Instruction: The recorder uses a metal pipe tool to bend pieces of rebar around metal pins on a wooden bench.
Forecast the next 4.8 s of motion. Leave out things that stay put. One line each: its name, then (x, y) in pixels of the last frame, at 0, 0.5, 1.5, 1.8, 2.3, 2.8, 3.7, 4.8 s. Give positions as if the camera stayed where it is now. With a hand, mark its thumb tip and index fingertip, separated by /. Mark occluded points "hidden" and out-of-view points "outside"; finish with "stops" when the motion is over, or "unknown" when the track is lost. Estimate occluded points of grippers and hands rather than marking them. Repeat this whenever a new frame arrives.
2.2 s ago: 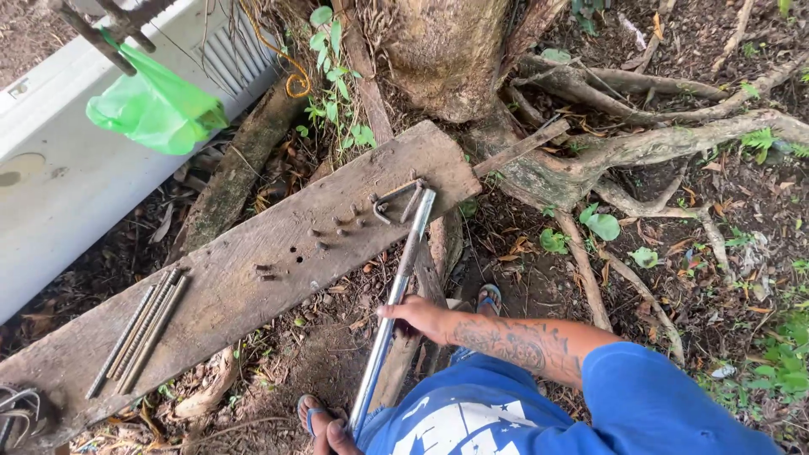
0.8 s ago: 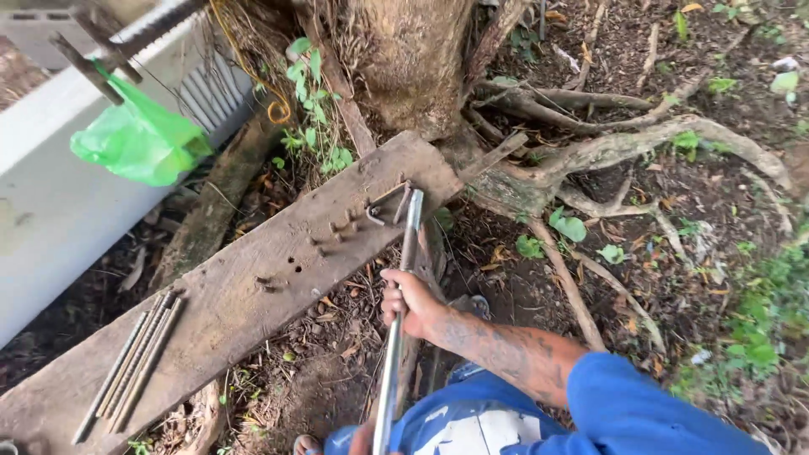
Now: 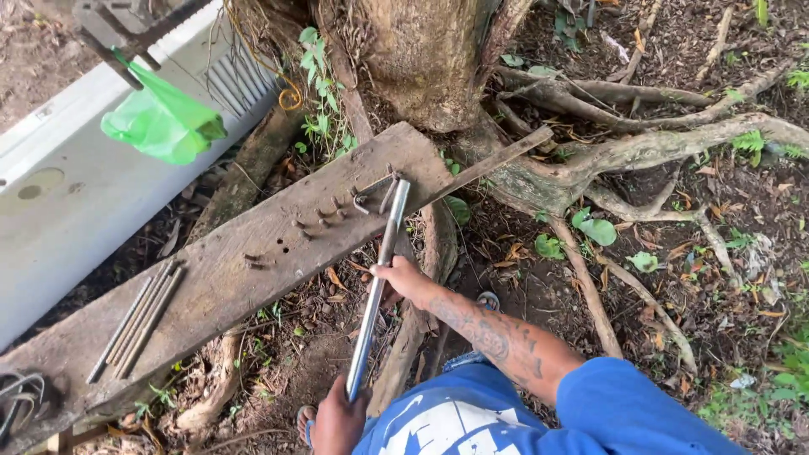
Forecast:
shiny metal pipe: (377, 288) (380, 273) (413, 237) (408, 232) (408, 229) (420, 221) (399, 222) (388, 256)
bent rebar piece: (375, 185) (368, 173) (383, 175) (387, 171) (394, 164) (401, 157) (374, 168) (355, 155)
left hand: (362, 388)/(348, 386) (374, 374)/(359, 376) (407, 359)/(390, 349) (396, 349)/(376, 337) (399, 338)/(389, 333) (388, 330)/(375, 324) (378, 342)/(366, 333) (400, 360)/(385, 350)
right hand: (373, 267)/(379, 269) (378, 274)/(382, 272) (435, 237)/(447, 231) (442, 232)/(455, 244) (441, 230)/(457, 243) (446, 230)/(458, 243) (429, 237)/(441, 243) (402, 246)/(418, 258)

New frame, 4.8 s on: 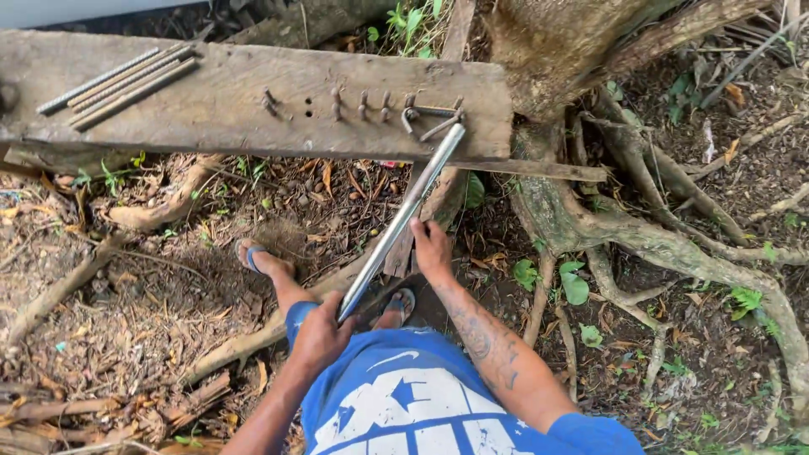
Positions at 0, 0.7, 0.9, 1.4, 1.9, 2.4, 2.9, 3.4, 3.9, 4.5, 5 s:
shiny metal pipe: (399, 222) (348, 233) (340, 237) (344, 237) (341, 236) (349, 231) (340, 230) (347, 230) (340, 219) (406, 228) (463, 240)
bent rebar piece: (431, 110) (424, 114) (409, 114) (424, 115) (415, 113) (440, 91) (495, 101) (537, 132) (468, 226) hidden hidden
left hand: (354, 320)/(346, 303) (317, 334)/(305, 320) (316, 335)/(303, 322) (318, 332)/(304, 330) (317, 330)/(303, 329) (323, 327)/(310, 321) (319, 327)/(309, 320) (327, 325)/(316, 324) (324, 317)/(313, 320) (349, 316)/(339, 315) (382, 321)/(366, 311)
right hand: (415, 221)/(420, 239) (436, 120)/(435, 106) (421, 114)/(417, 107) (429, 116)/(427, 109) (420, 118)/(412, 110) (441, 107)/(440, 98) (485, 112)/(494, 93) (528, 145)/(536, 137) (479, 234)/(475, 224) (455, 262)/(451, 257) (444, 250)/(449, 248)

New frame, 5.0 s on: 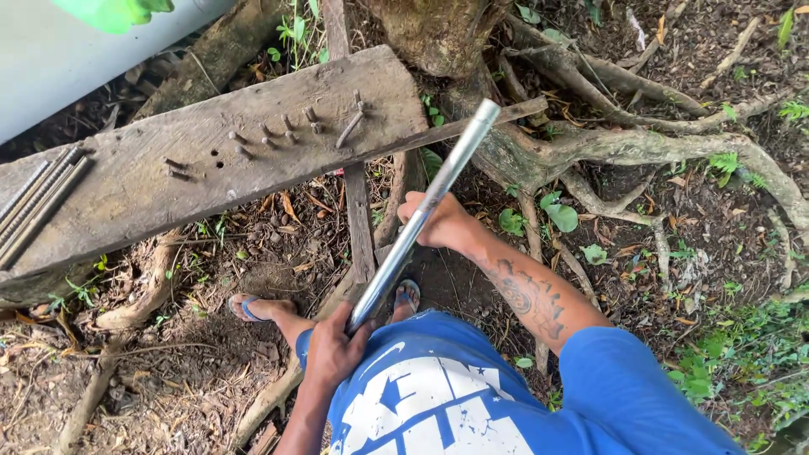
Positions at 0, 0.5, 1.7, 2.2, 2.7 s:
shiny metal pipe: (422, 215) (427, 227) (294, 453) hidden hidden
bent rebar piece: hidden (399, 223) (158, 259) (8, 242) (74, 258)
left hand: (373, 323)/(356, 319) (366, 334)/(352, 331) (336, 448)/(323, 449) unknown
right hand: (412, 229)/(415, 225) (413, 226)/(404, 216) (149, 259)/(148, 252) (27, 255)/(17, 230) (85, 271)/(86, 254)

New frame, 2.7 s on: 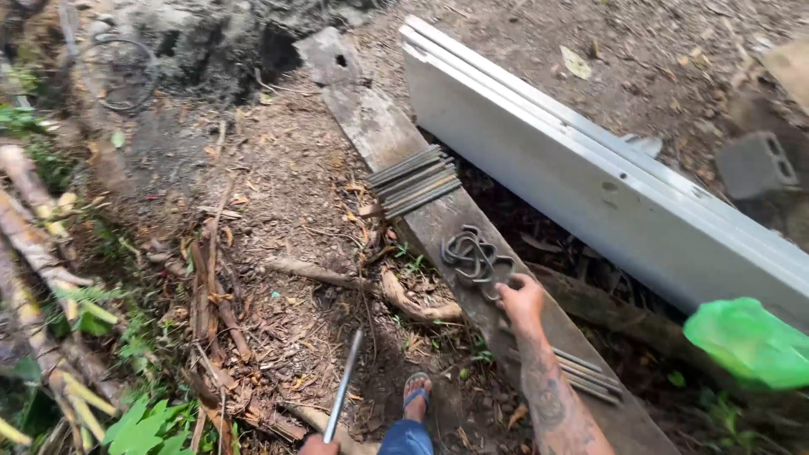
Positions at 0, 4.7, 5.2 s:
shiny metal pipe: hidden (454, 378) (435, 343)
bent rebar piece: (506, 272) (540, 215) (540, 215)

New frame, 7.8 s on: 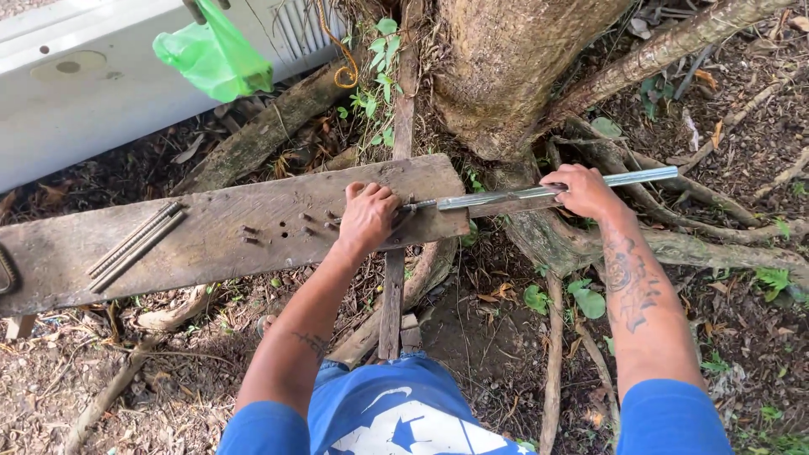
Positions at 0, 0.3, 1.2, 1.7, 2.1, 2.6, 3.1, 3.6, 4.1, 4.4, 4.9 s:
shiny metal pipe: (556, 188) (542, 190) (533, 201) (536, 201) (536, 199) (540, 200) (532, 207) (504, 203) (511, 191) (517, 196) (504, 238)
short gray rebar rod: (407, 207) (402, 209) (401, 204) (403, 205) (405, 203) (410, 203) (413, 207) (369, 207) (359, 187) (364, 185) (373, 189)
left hand: (386, 209)/(396, 203) (388, 211)/(396, 204) (392, 207)/(398, 200) (390, 208)/(398, 198) (394, 207)/(397, 199) (399, 204)/(403, 198) (400, 214)/(409, 200) (388, 294)/(386, 275) (422, 308)/(420, 292) (426, 310)/(422, 300) (464, 304)/(471, 286)
right hand: (558, 198)/(543, 186) (544, 200)/(530, 186) (534, 209)/(523, 195) (541, 208)/(525, 195) (540, 205)/(523, 195) (540, 205)/(530, 195) (582, 219)/(589, 206) (594, 208)/(601, 206) (610, 204)/(613, 208) (609, 213)/(614, 218) (583, 280)/(593, 285)

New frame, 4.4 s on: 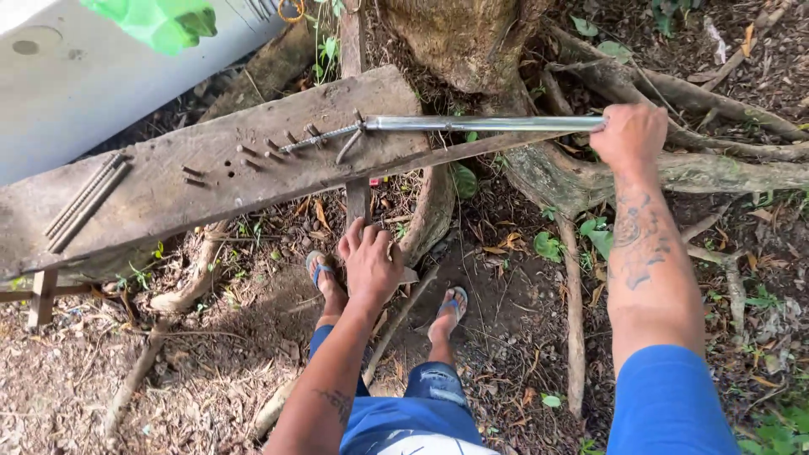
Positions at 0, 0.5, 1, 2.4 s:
shiny metal pipe: (493, 124) (481, 169) (479, 153) (483, 164)
left hand: (395, 248)/(389, 238) (432, 236)/(436, 215) (551, 185)/(556, 172) (549, 193)/(556, 174)
right hand: (597, 125)/(604, 129) (574, 203)/(585, 207) (569, 193)/(586, 190) (569, 201)/(580, 194)

